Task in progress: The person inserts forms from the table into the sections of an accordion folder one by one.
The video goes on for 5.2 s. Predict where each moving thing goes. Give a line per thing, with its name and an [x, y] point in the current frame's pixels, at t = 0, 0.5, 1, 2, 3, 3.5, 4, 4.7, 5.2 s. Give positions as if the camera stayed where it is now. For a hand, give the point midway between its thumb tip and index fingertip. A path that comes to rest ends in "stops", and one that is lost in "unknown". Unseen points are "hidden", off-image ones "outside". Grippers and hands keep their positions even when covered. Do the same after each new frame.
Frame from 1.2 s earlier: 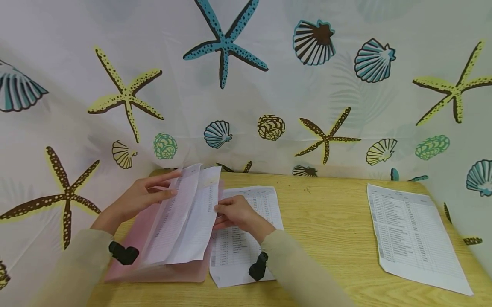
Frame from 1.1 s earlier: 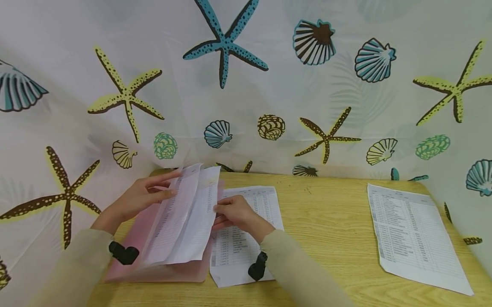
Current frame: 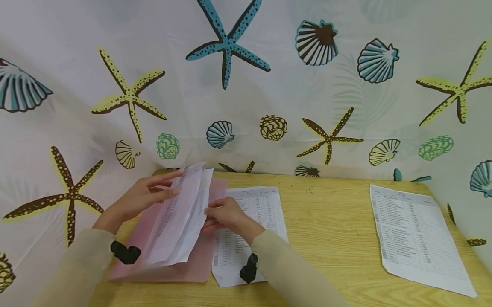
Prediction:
right hand: [196, 204] [193, 206] [191, 206] [218, 195] [255, 186] [267, 184] [267, 188] [264, 192] [263, 193]

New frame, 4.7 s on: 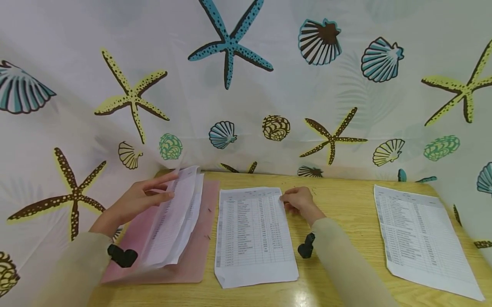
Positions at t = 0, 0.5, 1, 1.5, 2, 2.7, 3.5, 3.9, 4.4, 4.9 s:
printed white form: [254, 234] [254, 234] [253, 233] [260, 226] [264, 225] [262, 221] [252, 220] [246, 221] [237, 220] [225, 217]
right hand: [266, 192] [265, 194] [263, 193] [271, 188] [274, 189] [273, 186] [262, 182] [257, 181] [250, 180] [245, 182]

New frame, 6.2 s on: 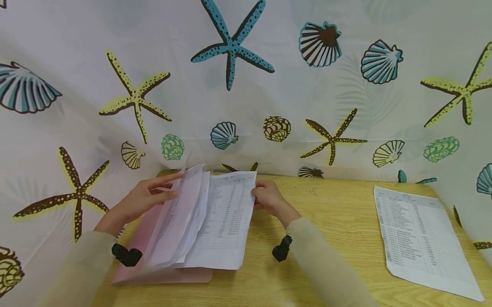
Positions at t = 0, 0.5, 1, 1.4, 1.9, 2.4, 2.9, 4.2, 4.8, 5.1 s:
printed white form: [217, 218] [215, 219] [220, 222] [216, 218] [212, 220] [208, 223] [205, 224] [198, 225] stops
right hand: [237, 185] [235, 185] [239, 182] [234, 183] [229, 183] [227, 192] [224, 199] [213, 200] [208, 201] [206, 201]

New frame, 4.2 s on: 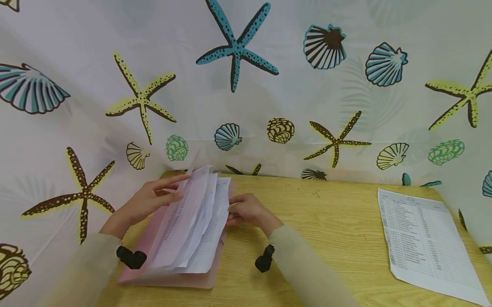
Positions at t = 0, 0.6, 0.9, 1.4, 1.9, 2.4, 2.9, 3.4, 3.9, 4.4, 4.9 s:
left hand: [178, 182] [178, 182] [179, 181] [180, 181] [181, 182] [184, 181] [187, 181] stops
right hand: [216, 201] [211, 202] [209, 201] [210, 201] [226, 193] [262, 186] [296, 186] [333, 191] [377, 202] [406, 214] [422, 225]

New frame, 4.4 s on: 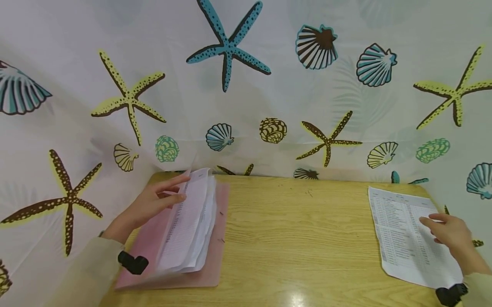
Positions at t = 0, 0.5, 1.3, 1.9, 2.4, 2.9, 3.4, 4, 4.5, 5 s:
printed white form: [416, 236] [416, 236] [414, 237] [414, 237] [404, 234] [386, 229] [366, 223] [330, 220] [311, 218] [290, 222]
right hand: [395, 211] [411, 222] [412, 240] [412, 243] [407, 235] unknown

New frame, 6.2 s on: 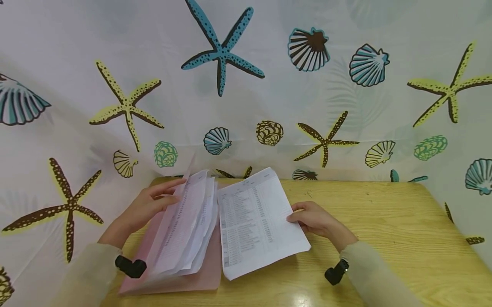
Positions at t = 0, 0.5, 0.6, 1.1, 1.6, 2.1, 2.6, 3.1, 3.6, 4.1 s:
printed white form: [257, 223] [247, 217] [245, 216] [247, 210] [239, 215] [230, 220] [220, 227] [217, 228] [212, 230] [204, 230]
right hand: [269, 210] [261, 208] [259, 207] [261, 201] [254, 204] [245, 209] [237, 215] [237, 221] [229, 226] [221, 226]

